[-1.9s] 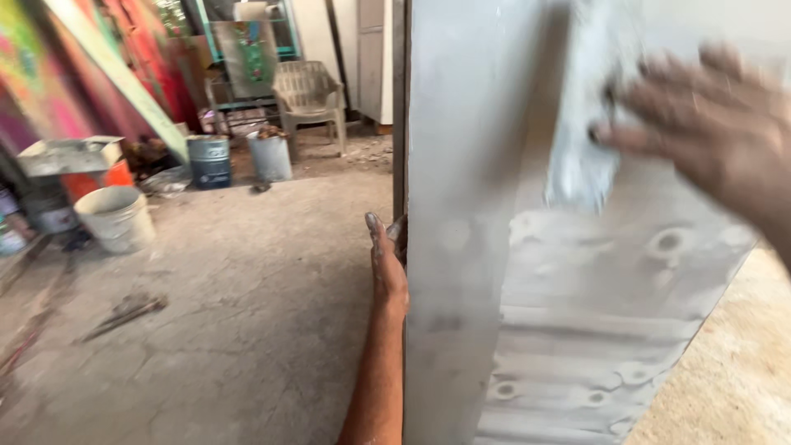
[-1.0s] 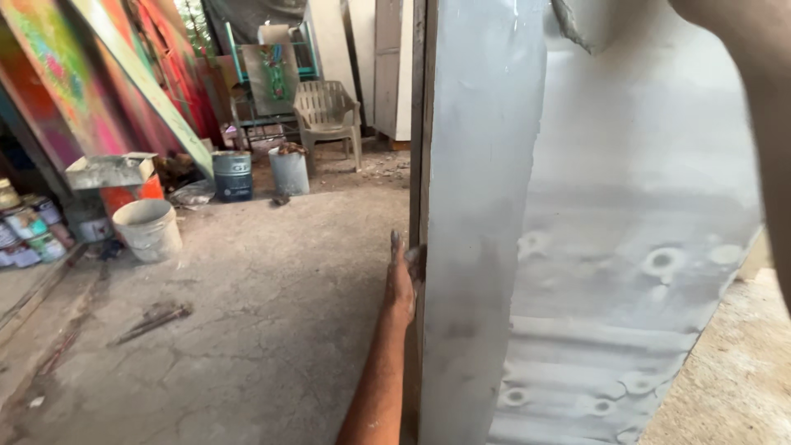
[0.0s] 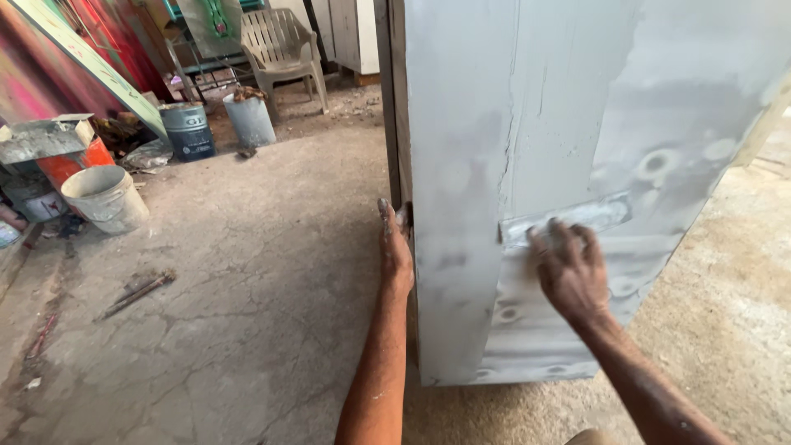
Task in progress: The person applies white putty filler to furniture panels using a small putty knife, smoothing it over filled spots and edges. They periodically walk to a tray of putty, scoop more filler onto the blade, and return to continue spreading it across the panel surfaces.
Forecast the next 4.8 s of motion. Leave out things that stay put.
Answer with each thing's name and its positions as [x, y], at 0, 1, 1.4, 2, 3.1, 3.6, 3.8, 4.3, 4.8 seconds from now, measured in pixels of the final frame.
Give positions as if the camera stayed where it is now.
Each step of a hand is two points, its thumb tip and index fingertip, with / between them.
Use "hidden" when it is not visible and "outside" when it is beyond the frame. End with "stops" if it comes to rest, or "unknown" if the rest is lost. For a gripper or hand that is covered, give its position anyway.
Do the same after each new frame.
wide metal putty knife: [565, 220] [529, 314] [516, 363] [501, 392] [685, 265] [649, 192] [633, 159] [585, 61] [538, 287]
left hand: [383, 201]/[389, 200] [382, 297]/[375, 288] [415, 373]/[421, 371] [441, 435]/[436, 428] [528, 337]/[517, 320] [458, 157]/[424, 138] [422, 119]/[386, 109] [390, 140]/[365, 135] [439, 250]/[428, 225]
right hand: [545, 249]/[533, 222] [513, 340]/[503, 315] [488, 378]/[490, 357] [476, 388]/[471, 382] [637, 280]/[674, 247] unknown

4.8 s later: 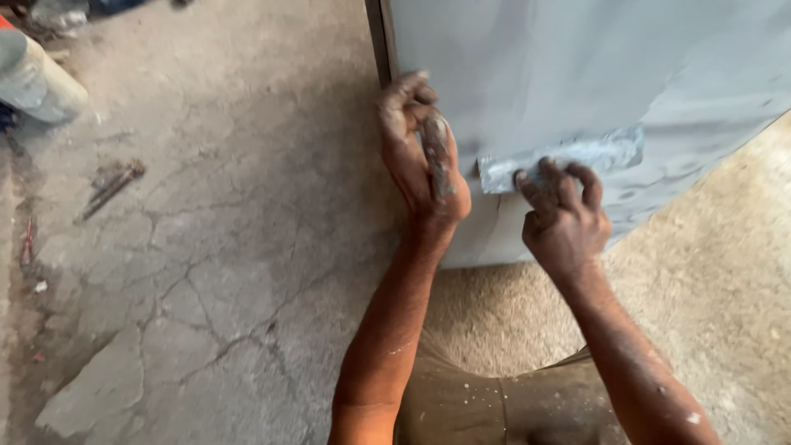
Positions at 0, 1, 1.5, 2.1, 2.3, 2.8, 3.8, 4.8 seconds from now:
wide metal putty knife: [562, 158] [524, 295] outside hidden hidden outside [683, 134] [581, 227]
left hand: [433, 127]/[417, 84] [460, 286]/[455, 256] outside outside outside outside [602, 180]/[620, 147] [573, 202]/[578, 205]
right hand: [549, 201]/[522, 176] [524, 309]/[519, 285] outside unknown

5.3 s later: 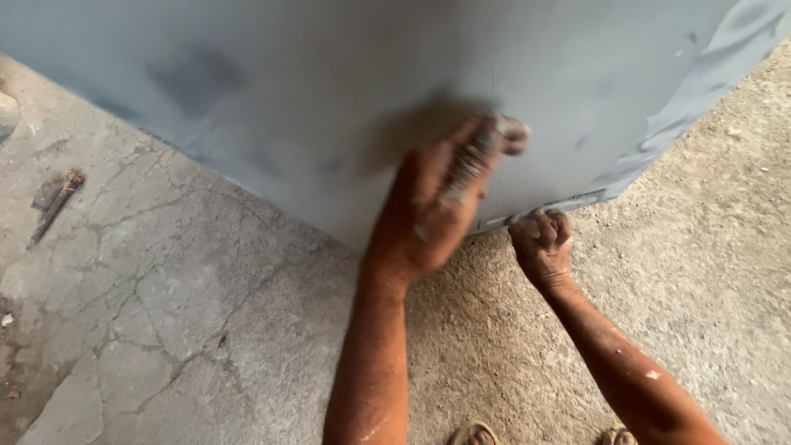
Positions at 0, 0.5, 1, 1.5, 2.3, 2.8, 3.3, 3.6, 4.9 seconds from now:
wide metal putty knife: [544, 211] [563, 216] [660, 199] outside hidden hidden [564, 132] [529, 205] hidden
left hand: [494, 138]/[523, 136] [495, 260]/[524, 203] [545, 204]/[610, 155] [571, 77]/[613, 95] unknown
right hand: [511, 210]/[499, 208] [527, 225]/[507, 215] [679, 210]/[660, 192] outside unknown

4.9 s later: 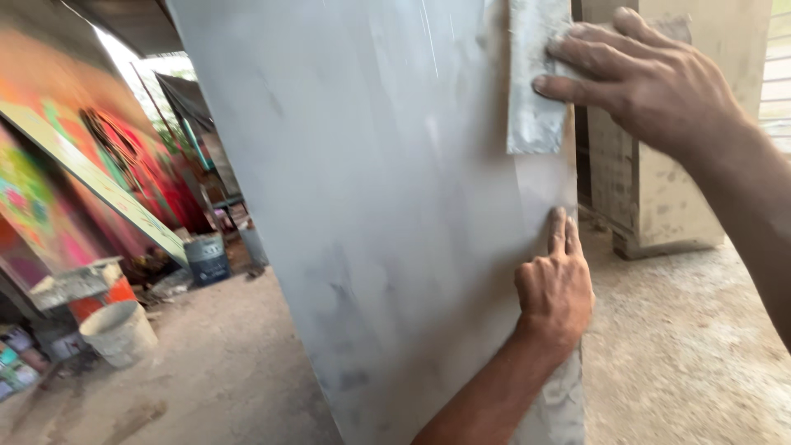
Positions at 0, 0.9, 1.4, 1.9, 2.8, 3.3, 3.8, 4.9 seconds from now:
wide metal putty knife: [539, 68] [575, 37] [561, 64] [548, 91] [598, 336] [607, 312] [554, 281] [609, 427]
left hand: [563, 283]/[568, 220] [560, 282]/[559, 225] [569, 285]/[564, 224] [608, 332]/[588, 286] [568, 434]/[579, 416] [526, 395]/[529, 367] [515, 434]/[513, 410] outside/[512, 434]
right hand: [599, 83]/[543, 85] [597, 91]/[552, 67] outside [576, 132]/[523, 102] [606, 378]/[566, 360] [622, 359]/[581, 350] [601, 291]/[586, 282] outside

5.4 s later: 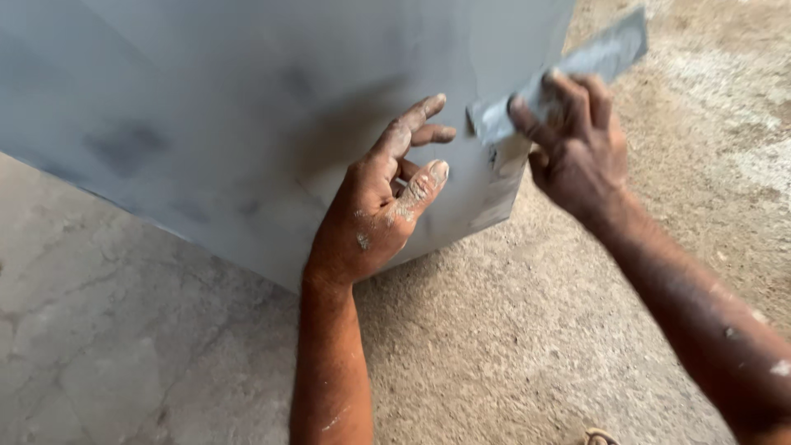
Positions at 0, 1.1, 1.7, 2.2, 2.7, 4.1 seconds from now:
wide metal putty knife: [559, 77] [542, 208] [549, 140] [720, 12] hidden [524, 51]
left hand: [444, 169]/[435, 102] [482, 229]/[491, 199] [463, 236]/[474, 208] [511, 176]/[528, 127] unknown
right hand: [540, 139]/[508, 107] [533, 227]/[507, 224] [520, 160]/[502, 163] [666, 74]/outside unknown

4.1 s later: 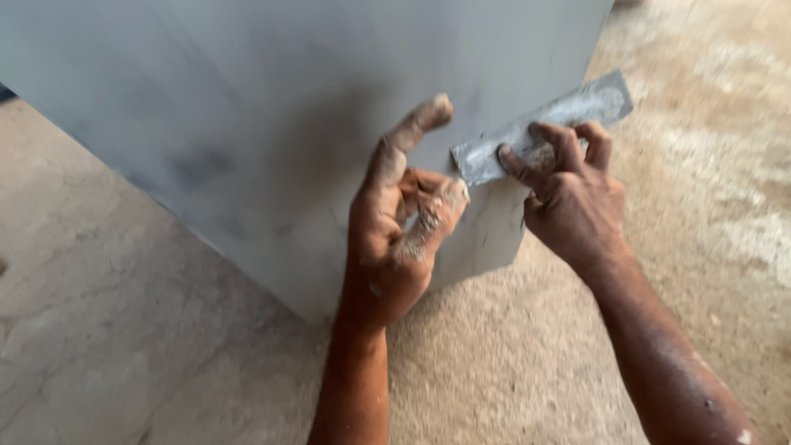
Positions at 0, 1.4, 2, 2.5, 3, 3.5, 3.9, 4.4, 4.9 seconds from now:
wide metal putty knife: [543, 127] hidden [590, 274] [532, 277] outside [467, 168] [262, 385] [290, 387] [287, 309]
left hand: [455, 186]/[438, 108] [445, 227]/[430, 165] [424, 234]/[417, 178] [474, 228]/[505, 188] unknown
right hand: [546, 195]/[505, 162] [662, 102]/[648, 103] [572, 284]/[576, 264] [529, 260]/[514, 253] outside unknown

